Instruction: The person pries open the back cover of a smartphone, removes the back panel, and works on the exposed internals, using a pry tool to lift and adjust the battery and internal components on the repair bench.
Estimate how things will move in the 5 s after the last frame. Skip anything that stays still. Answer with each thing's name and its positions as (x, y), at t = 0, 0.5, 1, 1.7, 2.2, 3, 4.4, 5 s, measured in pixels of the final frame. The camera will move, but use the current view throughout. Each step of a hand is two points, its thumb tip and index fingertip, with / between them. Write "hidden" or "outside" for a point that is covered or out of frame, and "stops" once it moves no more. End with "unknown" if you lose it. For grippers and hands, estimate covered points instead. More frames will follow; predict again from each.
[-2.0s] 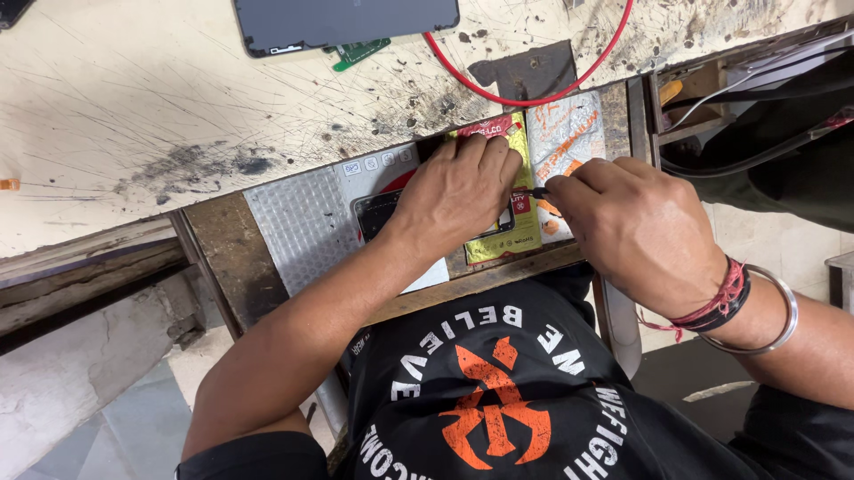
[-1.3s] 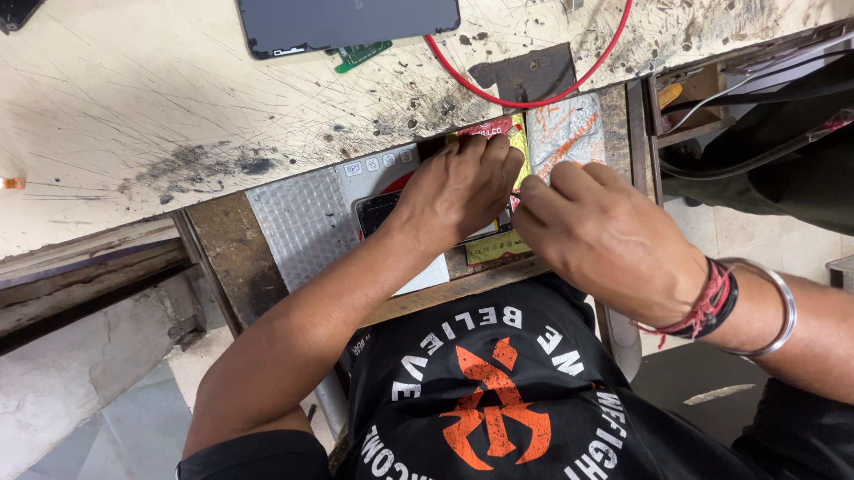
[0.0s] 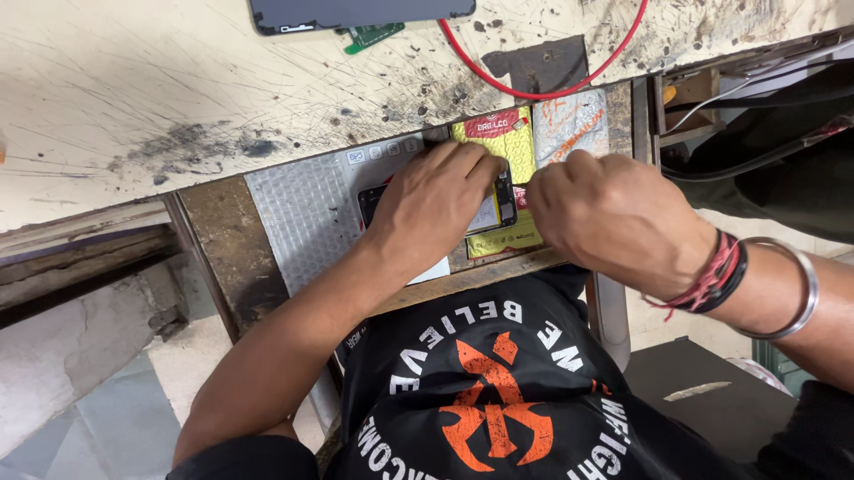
small black screwdriver: (524, 185) (511, 189) (500, 189) (517, 186) (569, 192) (582, 199) (518, 182) (497, 189)
opened smartphone with exposed battery: (438, 207) (423, 207) (419, 208) (421, 206) (424, 210) (435, 213) (438, 205) (432, 210)
left hand: (477, 185)/(490, 165) (456, 195)/(473, 172) (455, 199)/(469, 176) (473, 199)/(482, 175) (494, 198)/(491, 191) (294, 52)/(276, 47) (415, 202)/(405, 171) (411, 206)/(401, 178)
right hand: (561, 205)/(562, 193) (547, 216)/(535, 201) (541, 216)/(526, 206) (557, 219)/(520, 197) (608, 208)/(582, 191) (606, 216)/(604, 196) (554, 221)/(532, 199) (551, 196)/(547, 184)

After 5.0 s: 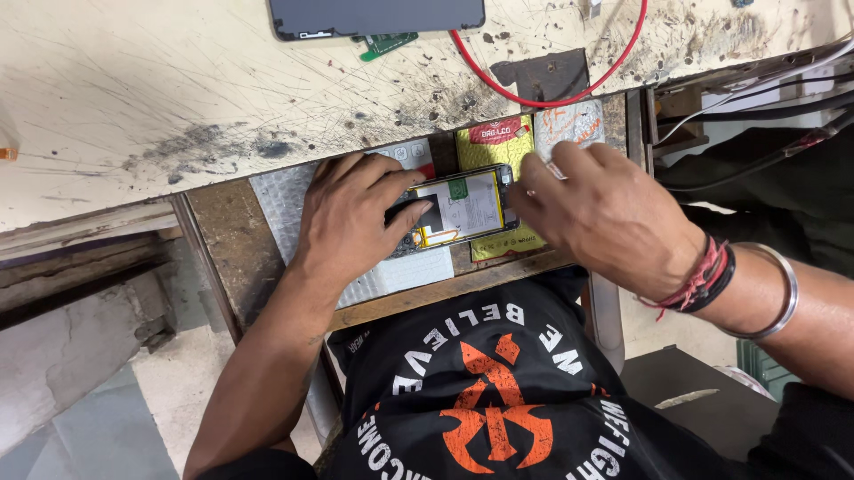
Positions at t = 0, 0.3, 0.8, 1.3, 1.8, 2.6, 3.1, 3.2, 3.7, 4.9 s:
small black screwdriver: (511, 188) (523, 185) (552, 189) (540, 189) (549, 196) (592, 181) (597, 183) (595, 184) (573, 181) (549, 209)
opened smartphone with exposed battery: (446, 209) (449, 210) (466, 213) (456, 213) (447, 221) (461, 210) (461, 210) (461, 210) (459, 200) (446, 195)
left hand: (425, 206)/(416, 178) (428, 206)/(419, 178) (440, 207)/(431, 183) (470, 221)/(468, 199) (497, 206)/(498, 184) (401, 116)/(415, 95) (337, 80)/(342, 46) (330, 82)/(336, 48) (460, 236)/(463, 181) (452, 240)/(448, 163)
right hand: (563, 194)/(559, 183) (562, 199)/(562, 192) (585, 211)/(582, 199) (578, 208)/(562, 192) (580, 219)/(547, 201) (610, 193)/(612, 174) (614, 196)/(618, 178) (612, 197)/(615, 177) (595, 197)/(592, 177) (570, 221)/(559, 204)

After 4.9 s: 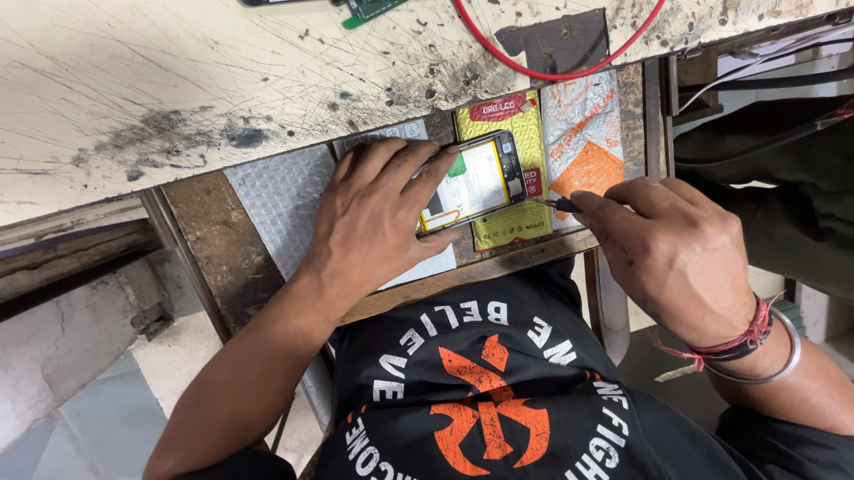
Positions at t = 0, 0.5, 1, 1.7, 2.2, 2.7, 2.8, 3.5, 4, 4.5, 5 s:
small black screwdriver: (566, 204) (548, 201) (541, 206) (545, 199) (555, 197) (600, 194) (617, 190) (632, 184) (630, 180) (616, 186) (614, 191)
left hand: (454, 237)/(448, 150) (454, 240)/(453, 144) (449, 236)/(447, 152) (453, 232)/(451, 154) (464, 231)/(468, 153) (526, 202)/(536, 189) (529, 201)/(532, 198) (549, 214)/(540, 206) (566, 215)/(560, 199) (277, 20)/(265, 8) (382, 150)/(375, 127)
right hand: (591, 217)/(578, 198) (587, 225)/(585, 215) (588, 231)/(574, 217) (601, 231)/(556, 200) (612, 233)/(580, 207) (655, 229)/(609, 197) (667, 221)/(626, 188) (663, 200)/(656, 185) (654, 198)/(657, 184) (644, 203)/(646, 189) (637, 206)/(637, 186)

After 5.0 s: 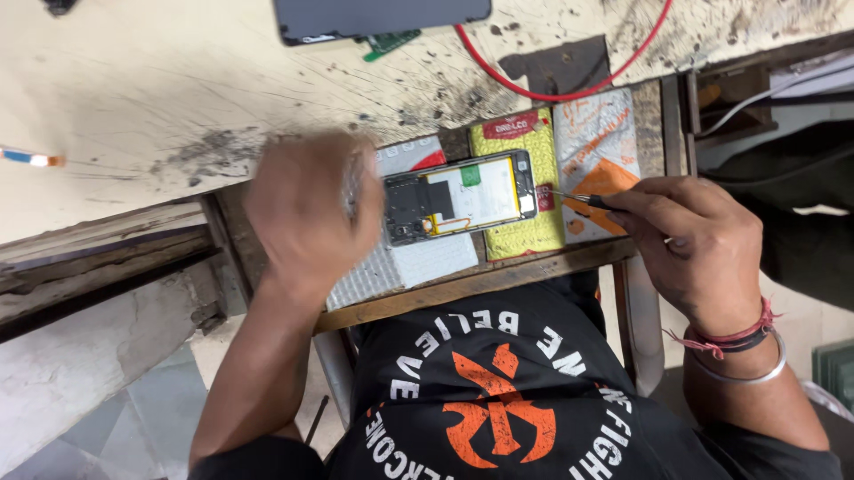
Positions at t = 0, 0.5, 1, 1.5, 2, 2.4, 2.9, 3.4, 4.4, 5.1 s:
small black screwdriver: (596, 201) (559, 217) (539, 218) (517, 213) (526, 216) (527, 219) (540, 218) (550, 214) (586, 209) (583, 205)
left hand: (377, 161)/(370, 142) (444, 241)/(433, 160) (442, 243)/(431, 163) (434, 244)/(421, 165) (435, 245)/(423, 165) (437, 242)/(425, 163) (452, 242)/(450, 169) (498, 216)/(505, 208) (467, 202)/(478, 179) (254, 84)/(252, 70)
right hand: (620, 216)/(617, 196) (594, 233)/(572, 211) (578, 239)/(584, 230) (556, 236)/(549, 219) (565, 237)/(553, 227) (576, 244)/(533, 217) (577, 246)/(535, 212) (596, 242)/(553, 210) (611, 224)/(609, 207) (604, 219)/(603, 202)

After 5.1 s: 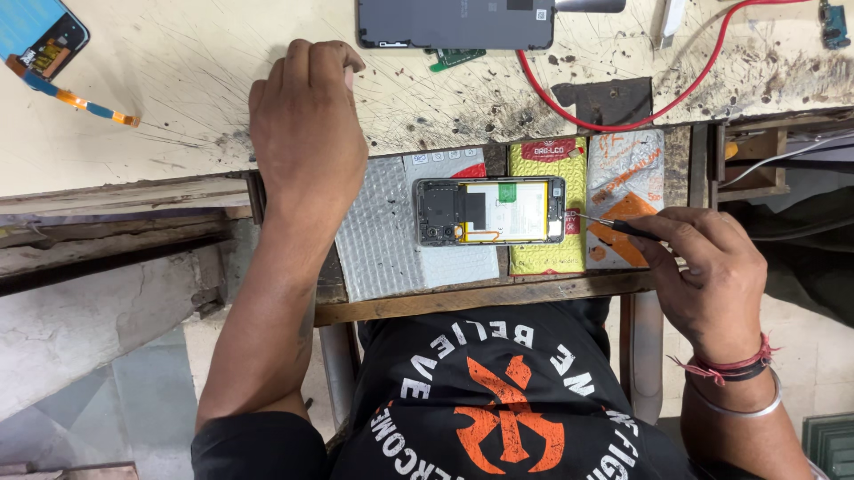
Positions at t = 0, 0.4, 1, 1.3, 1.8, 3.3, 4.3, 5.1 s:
small black screwdriver: (622, 227) (622, 211) (609, 216) (601, 217) (581, 216) (581, 206) (630, 205) (645, 210)
left hand: (346, 74)/(347, 62) (488, 236)/(487, 198) (488, 242)/(489, 177) (489, 242)/(490, 178) (483, 243)/(480, 177) (492, 240)/(489, 178) (551, 214)/(552, 203) (393, 77)/(374, 77)
right hand: (639, 242)/(642, 225) (643, 229)/(642, 203) (636, 232)/(622, 210) (631, 243)/(610, 211) (624, 234)/(628, 234) (628, 237)/(606, 211) (664, 217)/(645, 203) (667, 224)/(666, 207)

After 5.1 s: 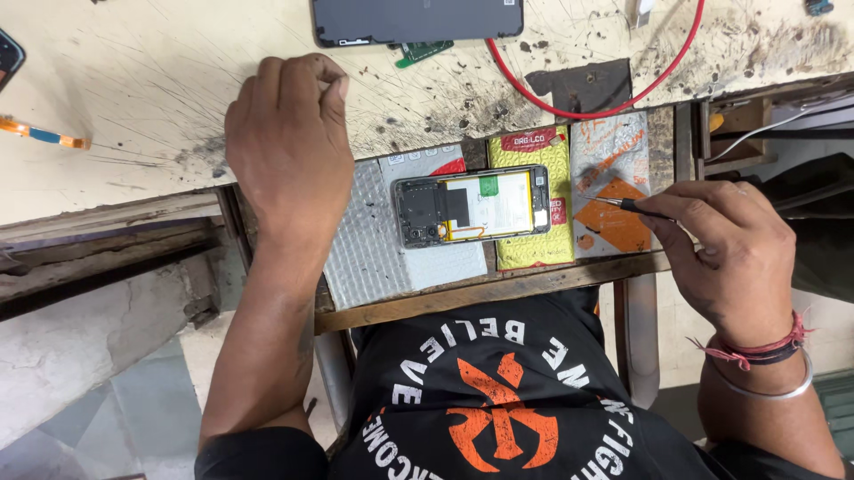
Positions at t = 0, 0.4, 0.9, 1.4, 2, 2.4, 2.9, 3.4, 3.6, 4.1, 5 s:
small black screwdriver: (628, 204) (612, 199) (597, 178) (629, 191) (632, 191) (622, 198) (613, 195) (566, 212) (507, 228) (467, 237) (432, 245)
left hand: (350, 81)/(328, 83) (400, 148)/(392, 141) (510, 196)/(516, 185) (544, 183)/(543, 177) (561, 180)/(561, 172) (374, 102)/(368, 95) (311, 84)/(318, 64) (425, 258)/(404, 172) (433, 254)/(407, 171) (432, 256)/(402, 176) (428, 254)/(395, 179)
right hand: (651, 217)/(649, 201) (636, 210)/(635, 192) (610, 186)/(615, 179) (644, 198)/(650, 186) (648, 198)/(653, 184) (642, 206)/(646, 199) (632, 203)/(638, 195) (587, 225)/(582, 202) (548, 244)/(520, 222) (509, 260)/(476, 230) (468, 273)/(463, 258)

